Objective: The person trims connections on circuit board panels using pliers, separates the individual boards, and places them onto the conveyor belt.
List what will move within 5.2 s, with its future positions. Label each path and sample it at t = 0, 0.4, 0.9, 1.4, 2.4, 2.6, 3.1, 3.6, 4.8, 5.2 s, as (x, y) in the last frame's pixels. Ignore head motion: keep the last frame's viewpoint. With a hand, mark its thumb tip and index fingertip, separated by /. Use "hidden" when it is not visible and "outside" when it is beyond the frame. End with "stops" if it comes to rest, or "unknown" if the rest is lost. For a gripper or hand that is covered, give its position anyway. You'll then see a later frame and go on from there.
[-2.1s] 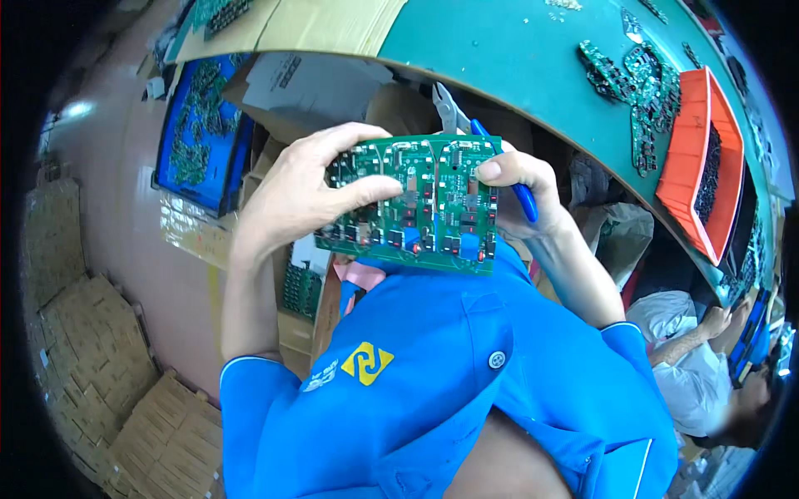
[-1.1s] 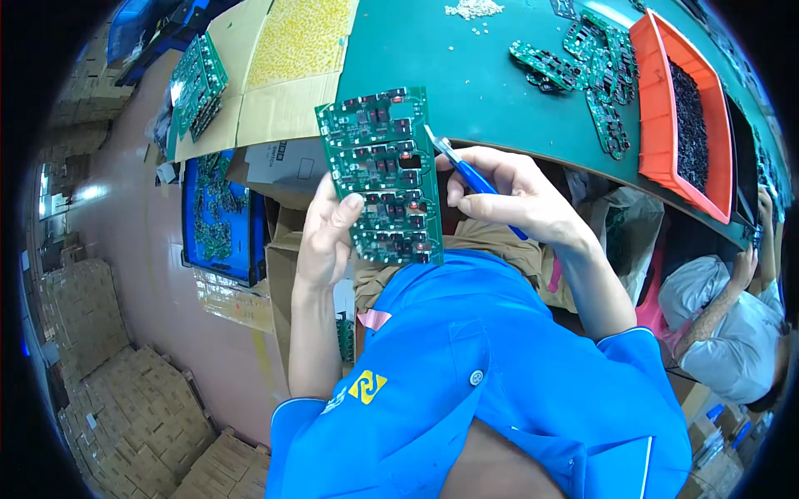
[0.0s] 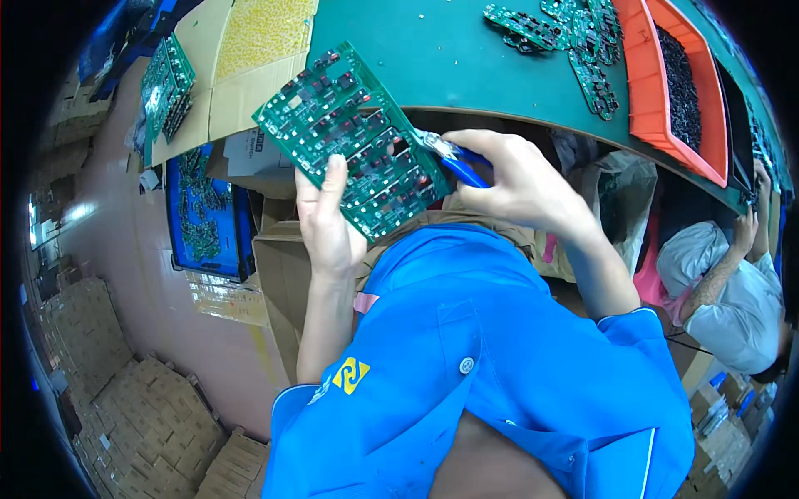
blue-handled cutting pliers: (452, 156) (546, 182) (616, 218) (496, 175) (487, 118) (493, 126) (468, 85) (543, 88) (547, 127) (517, 99)
green circuit board panel: (352, 142) (323, 152) (442, 193) (426, 191) (336, 72) (336, 64) (321, 18) outside (553, 32) outside
small green circuit board: hidden hidden hidden hidden hidden hidden (369, 93) outside outside outside
small green circuit board: hidden hidden hidden hidden hidden hidden (321, 45) outside outside outside
left hand: (337, 158)/(336, 126) (307, 170)/(298, 137) (414, 206)/(423, 187) (396, 188)/(398, 176) (294, 101)/(324, 78) (288, 91)/(322, 68) (275, 54)/(294, 56) outside outside outside
right hand: (461, 192)/(444, 147) (553, 212)/(546, 164) (618, 242)/(623, 200) (522, 196)/(492, 147) (489, 160)/(451, 114) (491, 166)/(456, 117) (475, 117)/(463, 62) (526, 104)/(536, 60) (525, 140)/(532, 99) (517, 125)/(506, 73)

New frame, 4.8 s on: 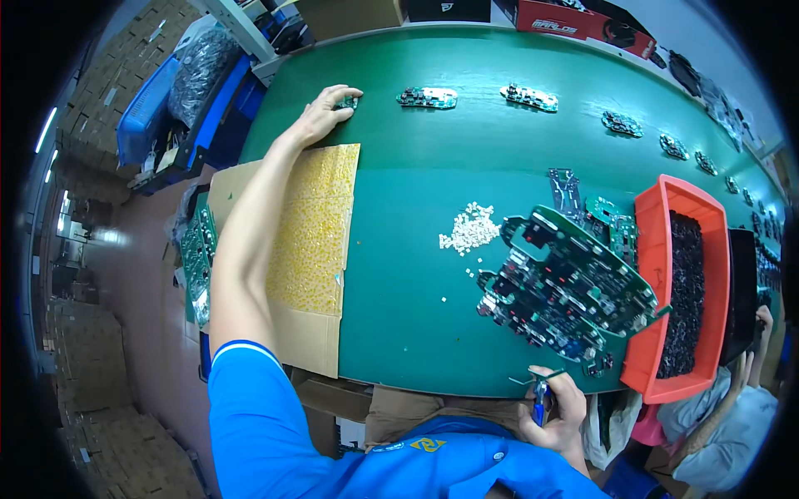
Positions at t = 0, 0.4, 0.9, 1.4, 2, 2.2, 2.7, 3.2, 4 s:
blue-handled cutting pliers: (541, 399) (518, 384) (505, 402) (489, 425) (514, 379) (516, 368) (546, 384) (543, 390) (599, 444)
green circuit board panel: (568, 287) (457, 236) (403, 372) (417, 400) hidden hidden hidden hidden hidden
thin green panel edge strip: hidden hidden hidden hidden (489, 372) (494, 356) (523, 374) (512, 382) hidden
pair of small green circuit boards: hidden hidden hidden hidden (329, 319) (267, 209) (280, 124) (301, 122) hidden
left hand: (353, 112)/(360, 94) (349, 164)/(397, 163) (358, 340)/(372, 340) (378, 380)/(388, 374) (300, 300)/(307, 286) (247, 188)/(260, 182) (282, 101)/(277, 120) (305, 113)/(298, 109) (593, 215)/(589, 192)
right hand: (521, 407)/(533, 375) (515, 404)/(512, 362) (494, 435)/(484, 384) (483, 447)/(470, 414) (500, 402)/(507, 361) (502, 385)/(508, 347) (519, 402)/(531, 358) (516, 403)/(535, 361) (590, 449)/(613, 425)

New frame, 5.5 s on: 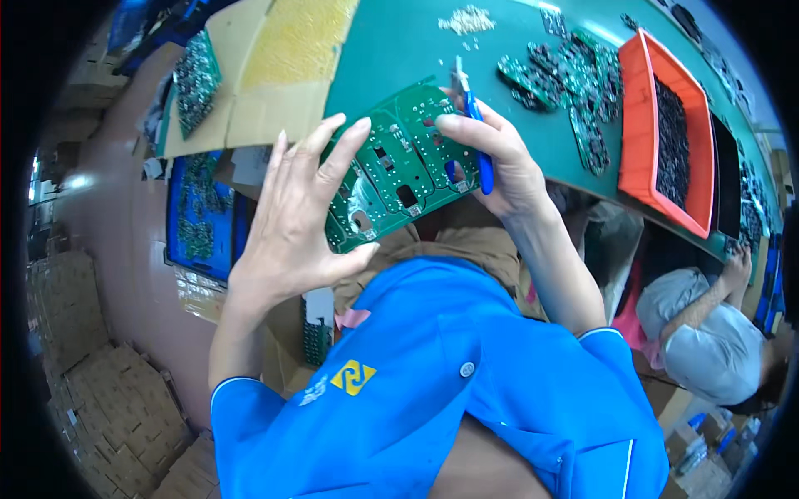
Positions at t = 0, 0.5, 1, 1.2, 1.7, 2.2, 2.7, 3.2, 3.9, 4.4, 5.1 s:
blue-handled cutting pliers: (473, 119) (427, 150) (439, 217) (420, 215) (423, 208) (433, 210) (433, 209) (435, 206) (436, 205) (440, 211) (439, 211)
green circuit board panel: (393, 168) (338, 178) (314, 201) (321, 202) (321, 201) (324, 193) (328, 194) (323, 194) (327, 191) (332, 190) (335, 191)
left hand: (358, 241)/(361, 121) (364, 238)/(355, 193) (326, 212)/(326, 184) (334, 219)/(338, 190) (351, 221)/(352, 204) (358, 223)/(360, 208) (357, 219)/(365, 203) (365, 222)/(367, 207) (361, 219)/(365, 199) (370, 223)/(373, 210) (359, 214)/(369, 201)
right hand: (448, 119)/(430, 104) (400, 139)/(380, 131) (443, 257)/(428, 204) (434, 236)/(413, 186) (448, 225)/(421, 177) (451, 233)/(431, 192) (454, 230)/(432, 181) (457, 226)/(435, 182) (456, 222)/(439, 178) (461, 227)/(443, 186) (458, 228)/(439, 182)

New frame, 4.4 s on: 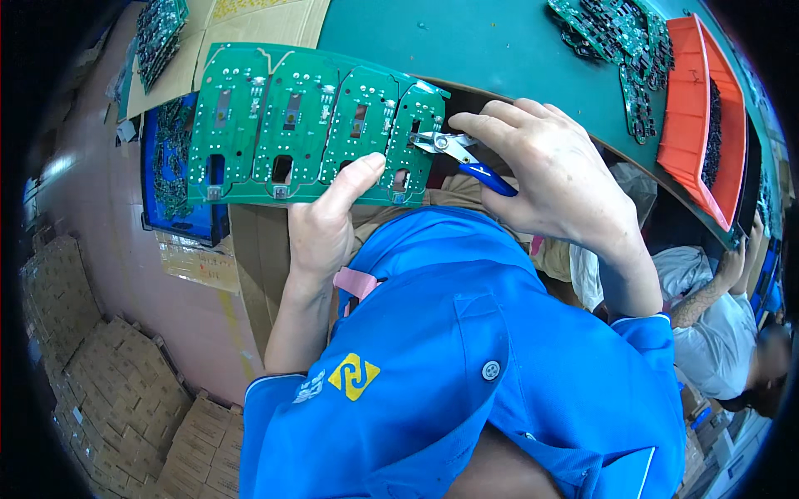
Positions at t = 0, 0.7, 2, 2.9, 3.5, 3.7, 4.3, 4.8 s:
blue-handled cutting pliers: (464, 155) (464, 155) (378, 34) outside outside outside (255, 2) (403, 154)
green circuit board panel: (318, 127) (321, 128) (277, 170) (275, 162) (277, 161) (275, 161) (265, 158) (275, 146)
left hand: (372, 168)/(376, 150) (356, 155)/(369, 139) (319, 191)/(320, 161) (312, 178)/(314, 158) (311, 178)/(313, 159) (310, 178)/(312, 159) (305, 171)/(302, 147) (319, 165)/(320, 143)
right hand: (489, 176)/(470, 124) (486, 178)/(466, 119) (404, 53)/(371, 10) outside outside outside (217, 38)/(244, 26) (427, 203)/(398, 128)

